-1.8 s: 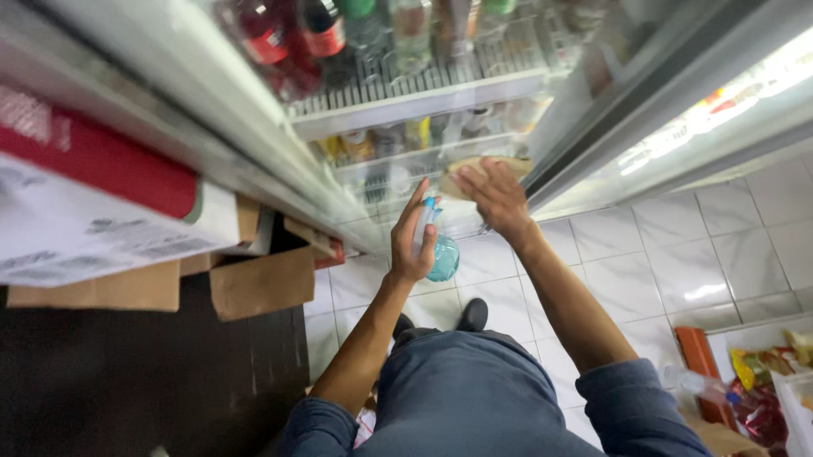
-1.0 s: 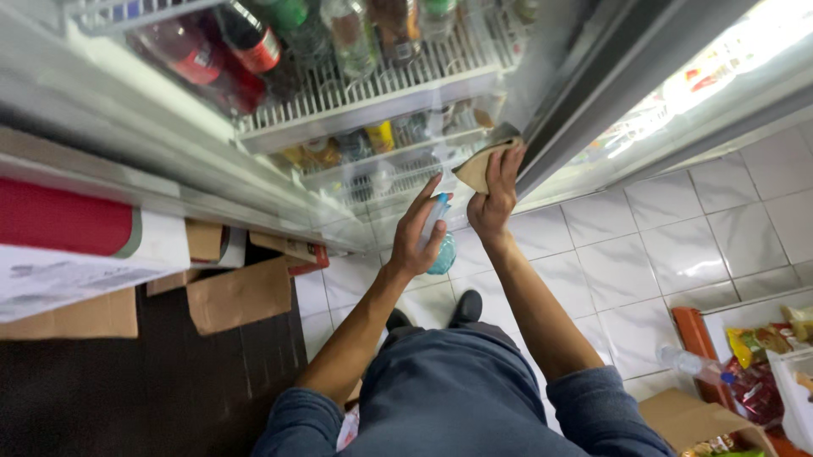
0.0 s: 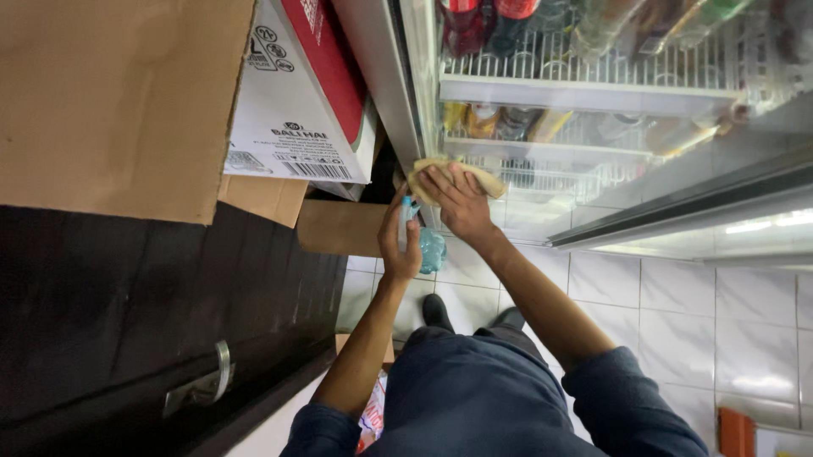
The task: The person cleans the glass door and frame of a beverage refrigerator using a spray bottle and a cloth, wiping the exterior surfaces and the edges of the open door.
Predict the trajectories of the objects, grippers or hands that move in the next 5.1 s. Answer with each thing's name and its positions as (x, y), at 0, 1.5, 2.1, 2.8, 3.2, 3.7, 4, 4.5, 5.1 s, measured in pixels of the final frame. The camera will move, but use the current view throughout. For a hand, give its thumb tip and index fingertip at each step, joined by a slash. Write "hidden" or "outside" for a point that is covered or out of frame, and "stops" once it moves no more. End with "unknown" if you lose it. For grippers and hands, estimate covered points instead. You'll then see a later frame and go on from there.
blue spray bottle: (424, 244) (560, 245) (538, 261) (539, 260) (494, 250) (456, 250) (462, 247) (526, 255) (520, 256)
beige cleaning cloth: (455, 178) (606, 221) (578, 236) (627, 228) (548, 205) (460, 207) (472, 210) (582, 207) (578, 216)
left hand: (415, 221)/(412, 194) (573, 240)/(572, 222) (548, 253)/(551, 242) (564, 242)/(559, 235) (500, 239)/(500, 222) (449, 243)/(447, 221) (462, 240)/(456, 220) (540, 252)/(542, 231) (531, 250)/(531, 233)
right hand: (449, 195)/(423, 176) (600, 232)/(603, 213) (578, 245)/(586, 235) (617, 225)/(640, 218) (530, 203)/(544, 197) (452, 211)/(440, 203) (466, 217)/(451, 211) (577, 213)/(575, 201) (562, 218)/(576, 205)

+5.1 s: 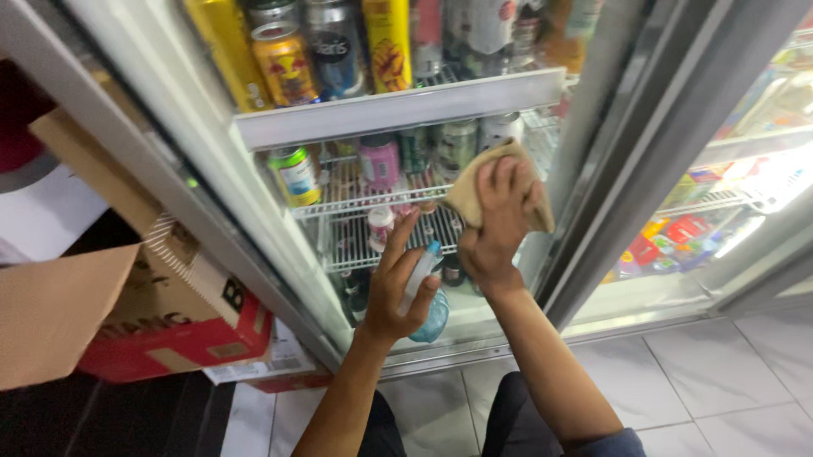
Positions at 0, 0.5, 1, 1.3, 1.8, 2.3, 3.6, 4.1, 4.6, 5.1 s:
blue spray bottle: (428, 305) (324, 325) (338, 324) (397, 318) (466, 328) (465, 329) (363, 349) (445, 337) (462, 346) (372, 358)
beige cleaning cloth: (500, 190) (316, 210) (302, 238) (398, 232) (566, 215) (550, 201) (360, 257) (524, 226) (527, 253) (386, 270)
left hand: (438, 275)/(435, 256) (300, 307)/(305, 275) (310, 316)/(312, 284) (394, 298)/(388, 273) (481, 302)/(477, 280) (475, 300)/(472, 280) (362, 333)/(361, 309) (457, 314)/(457, 297) (472, 322)/(470, 305) (364, 340)/(364, 319)
right hand: (477, 211)/(486, 166) (307, 232)/(275, 202) (298, 266)/(256, 242) (390, 244)/(361, 229) (561, 240)/(572, 193) (527, 217)/(554, 175) (356, 285)/(318, 269) (508, 252)/(503, 221) (510, 268)/(523, 238) (383, 295)/(363, 263)

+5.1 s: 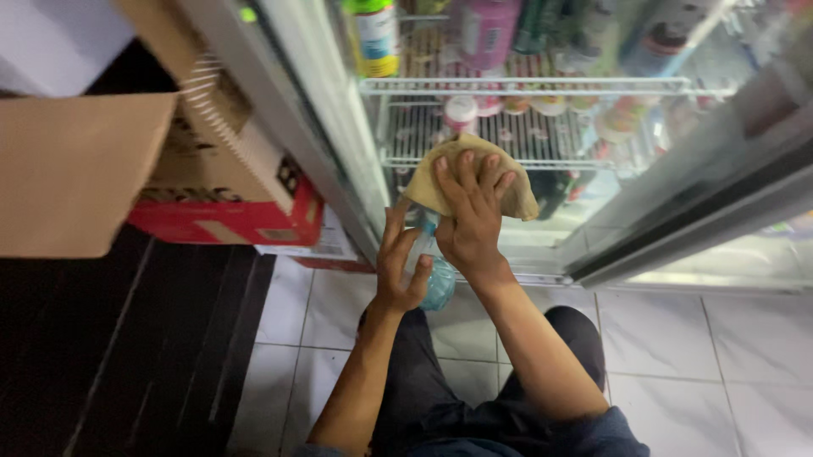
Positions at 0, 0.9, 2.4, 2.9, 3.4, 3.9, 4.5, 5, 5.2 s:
blue spray bottle: (433, 275) (440, 272) (396, 277) (378, 289) (419, 292) (492, 293) (536, 298) (457, 284) (410, 283)
beige cleaning cloth: (467, 179) (493, 196) (417, 203) (440, 214) (435, 221) (588, 231) (660, 255) (515, 231) (440, 229)
left hand: (430, 256)/(429, 231) (440, 258)/(443, 233) (378, 261)/(386, 239) (363, 260)/(377, 249) (404, 277)/(411, 253) (501, 276)/(501, 257) (549, 281)/(546, 262) (445, 273)/(451, 250) (379, 281)/(379, 242)
right hand: (456, 208)/(443, 167) (486, 212)/(451, 190) (410, 220)/(385, 197) (437, 230)/(405, 211) (433, 248)/(407, 223) (573, 249)/(548, 225) (640, 267)/(676, 249) (497, 251)/(497, 219) (423, 243)/(403, 225)

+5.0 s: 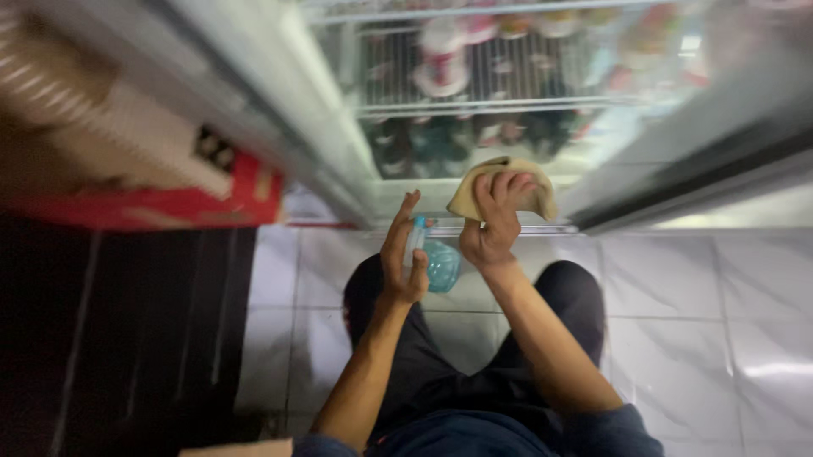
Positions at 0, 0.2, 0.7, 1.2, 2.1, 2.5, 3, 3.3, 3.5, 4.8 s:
blue spray bottle: (434, 260) (381, 260) (410, 266) (509, 273) (376, 268) (473, 285) (524, 290) (650, 361) outside hidden
beige cleaning cloth: (503, 189) (415, 192) (434, 201) (605, 203) (390, 210) (526, 212) (568, 249) (726, 309) outside hidden
left hand: (419, 251)/(428, 218) (343, 264)/(343, 213) (386, 258)/(393, 224) (508, 258)/(514, 236) (352, 257)/(346, 223) (477, 258)/(476, 223) (536, 262)/(540, 232) (686, 311)/(678, 288) outside unknown
right hand: (483, 213)/(481, 177) (397, 208)/(370, 191) (424, 227)/(394, 206) (588, 227)/(596, 191) (383, 231)/(355, 218) (520, 237)/(492, 214) (580, 259)/(574, 243) (745, 313)/(747, 290) outside unknown

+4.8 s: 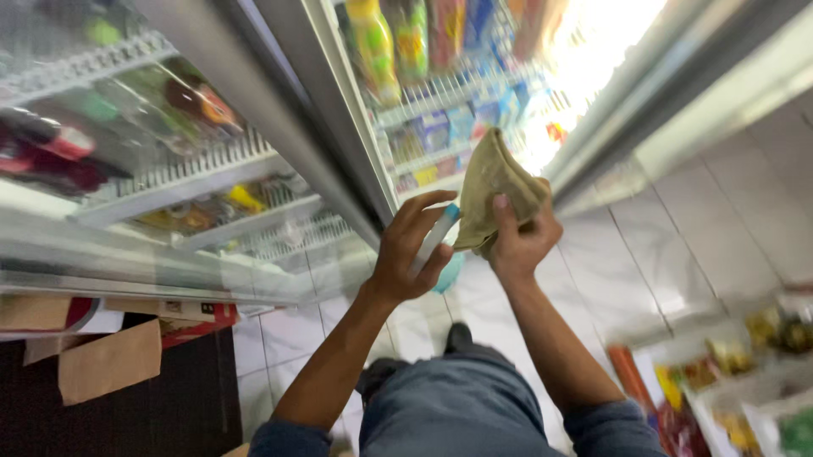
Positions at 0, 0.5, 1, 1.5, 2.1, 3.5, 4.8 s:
blue spray bottle: (441, 258) (371, 196) (348, 166) (343, 150) (475, 22) outside outside
beige cleaning cloth: (495, 193) (404, 46) outside outside hidden hidden hidden
left hand: (450, 245)/(455, 213) (390, 185)/(378, 130) (380, 97)/(382, 43) (418, 27)/outside outside outside outside
right hand: (503, 199)/(511, 183) (352, 84)/(353, 45) outside outside unknown

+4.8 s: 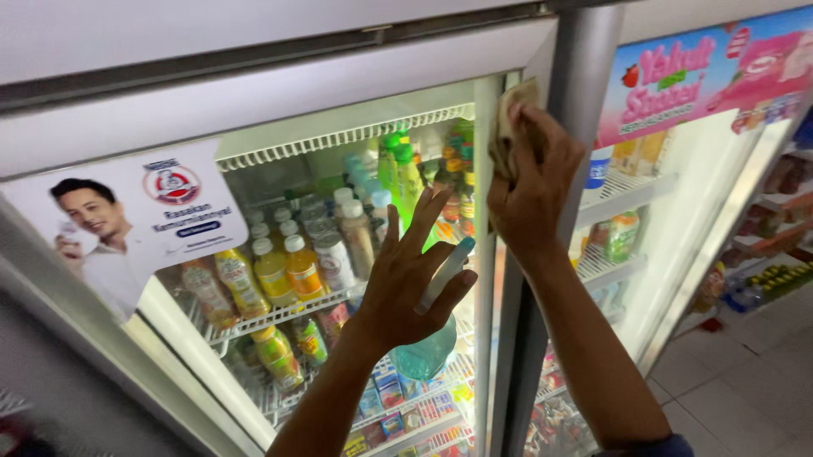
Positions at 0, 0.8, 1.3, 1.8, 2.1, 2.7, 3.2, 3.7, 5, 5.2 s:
blue spray bottle: (427, 330) (317, 377) (214, 430) (331, 397) (409, 366) (367, 393) (233, 455) outside (438, 379) (452, 376)
beige cleaning cloth: (513, 129) (364, 186) (235, 266) (355, 219) (487, 194) (389, 233) (191, 302) (191, 306) (489, 219) (494, 247)
left hand: (474, 279)/(465, 253) (322, 326)/(328, 299) (220, 379)/(228, 343) (354, 348)/(354, 320) (435, 322)/(429, 301) (371, 347)/(375, 330) (206, 427)/(219, 399) (183, 451)/(202, 412) (451, 350)/(447, 327) (464, 348)/(459, 325)
right hand: (514, 165)/(515, 112) (347, 200)/(339, 158) (223, 287)/(185, 252) (358, 233)/(345, 198) (485, 206)/(486, 163) (387, 250)/(388, 214) (205, 315)/(154, 289) (202, 327)/(170, 299) (494, 241)/(491, 199) (499, 262)/(497, 224)

